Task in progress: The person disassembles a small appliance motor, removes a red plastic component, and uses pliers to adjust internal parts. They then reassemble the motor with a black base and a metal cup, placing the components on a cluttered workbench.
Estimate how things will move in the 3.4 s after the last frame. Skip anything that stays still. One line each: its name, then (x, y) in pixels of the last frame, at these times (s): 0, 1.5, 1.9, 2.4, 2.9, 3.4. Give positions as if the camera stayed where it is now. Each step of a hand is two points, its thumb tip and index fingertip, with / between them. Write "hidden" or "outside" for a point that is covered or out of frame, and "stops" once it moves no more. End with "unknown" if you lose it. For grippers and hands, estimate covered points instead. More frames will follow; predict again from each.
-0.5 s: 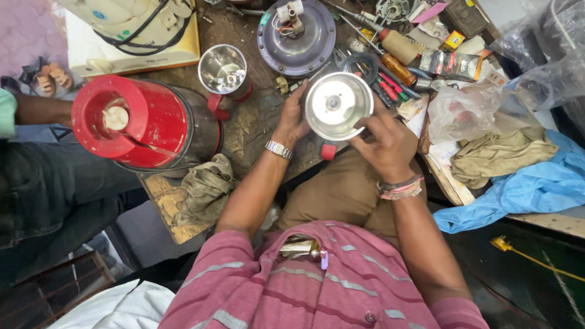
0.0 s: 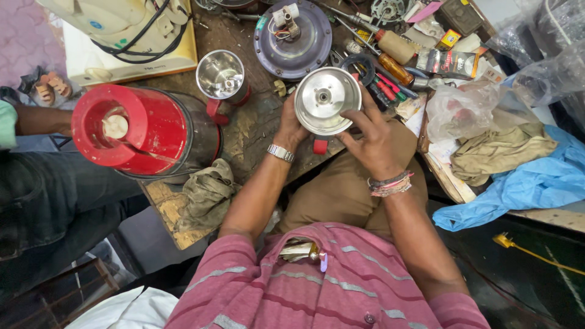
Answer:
steel mixer jar with dark red base: (327, 101) (329, 104) (323, 107) (317, 103) (316, 105) (314, 111)
left hand: (301, 86)/(318, 83) (301, 84)/(311, 86) (329, 121)/(314, 93) (321, 129)/(312, 97) (325, 122)/(303, 76) (323, 125)/(308, 83)
right hand: (337, 132)/(345, 115) (329, 144)/(363, 76) (323, 149)/(352, 97) (344, 118)/(350, 81) (326, 88)/(319, 79) (323, 92)/(320, 87)

